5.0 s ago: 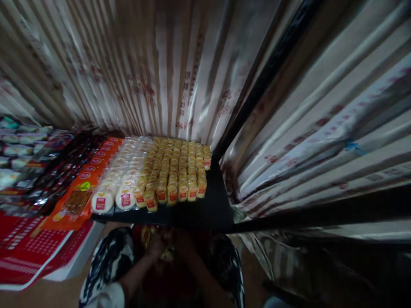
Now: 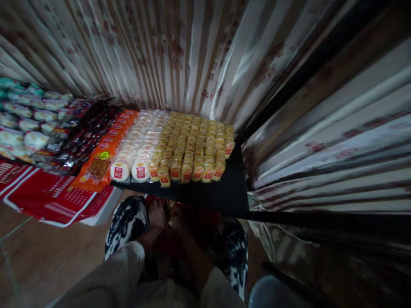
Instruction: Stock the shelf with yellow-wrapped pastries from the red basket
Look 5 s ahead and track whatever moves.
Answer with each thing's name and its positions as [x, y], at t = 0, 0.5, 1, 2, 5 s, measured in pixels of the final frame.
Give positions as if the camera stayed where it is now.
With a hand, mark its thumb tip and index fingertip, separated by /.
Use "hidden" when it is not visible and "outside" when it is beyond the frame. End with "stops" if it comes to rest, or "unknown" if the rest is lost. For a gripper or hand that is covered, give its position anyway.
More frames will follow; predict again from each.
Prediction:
yellow-wrapped pastry: hidden [175, 215] [189, 214] [239, 158] [229, 155]
left hand: [160, 210]/[162, 201] [167, 217]/[173, 204] [185, 216]/[185, 203] [235, 170]/[243, 164] unknown

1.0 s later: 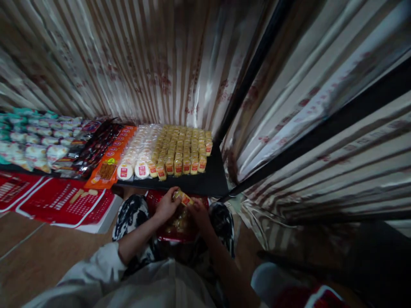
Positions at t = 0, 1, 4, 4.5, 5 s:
yellow-wrapped pastry: [183, 198] [216, 153] [209, 152] stops
left hand: [180, 197]/[179, 189] [211, 158]/[217, 154] unknown
right hand: [187, 203]/[189, 199] [215, 157]/[217, 153] [168, 208]/[165, 204] [175, 203]/[173, 198] unknown

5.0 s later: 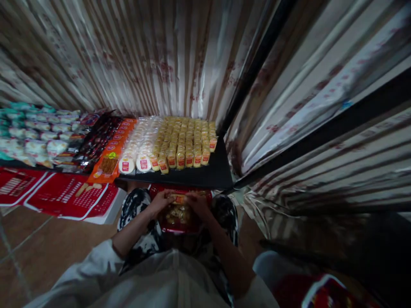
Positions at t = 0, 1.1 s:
yellow-wrapped pastry: [179, 198] [223, 157]
left hand: [177, 197]/[177, 193] [216, 169]/[216, 164]

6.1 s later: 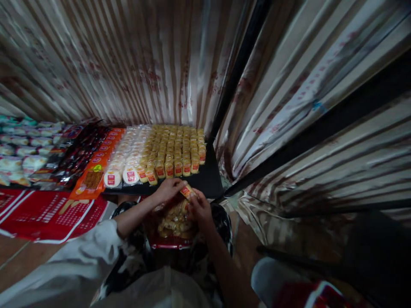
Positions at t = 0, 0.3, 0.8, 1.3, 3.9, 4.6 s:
yellow-wrapped pastry: [187, 192] [195, 179] [207, 168] [205, 161] stops
left hand: [186, 184]/[186, 187] [193, 177]/[194, 176] [203, 176]/[203, 175] unknown
right hand: [192, 193]/[191, 188] [202, 184]/[203, 179] [212, 168]/[216, 167] [207, 161]/[209, 156] [168, 215]/[166, 217] unknown

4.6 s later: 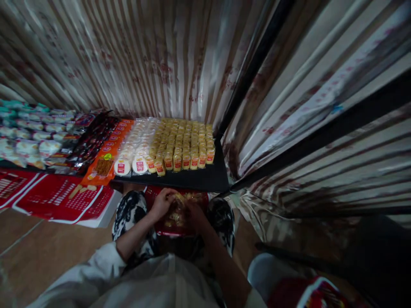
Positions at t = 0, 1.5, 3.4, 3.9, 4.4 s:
yellow-wrapped pastry: [178, 198] [215, 164] [212, 161] stops
left hand: [174, 196]/[177, 194] [209, 172]/[213, 166] unknown

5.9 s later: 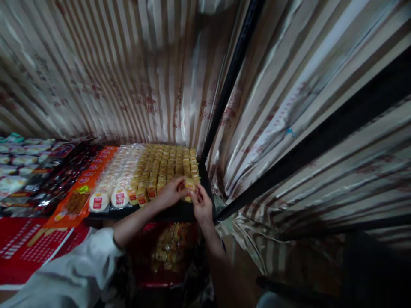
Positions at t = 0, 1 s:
yellow-wrapped pastry: [190, 187] [201, 154]
left hand: [190, 192]/[189, 181] [195, 158]/[201, 158]
right hand: [192, 191]/[195, 182] [203, 157]/[203, 152]

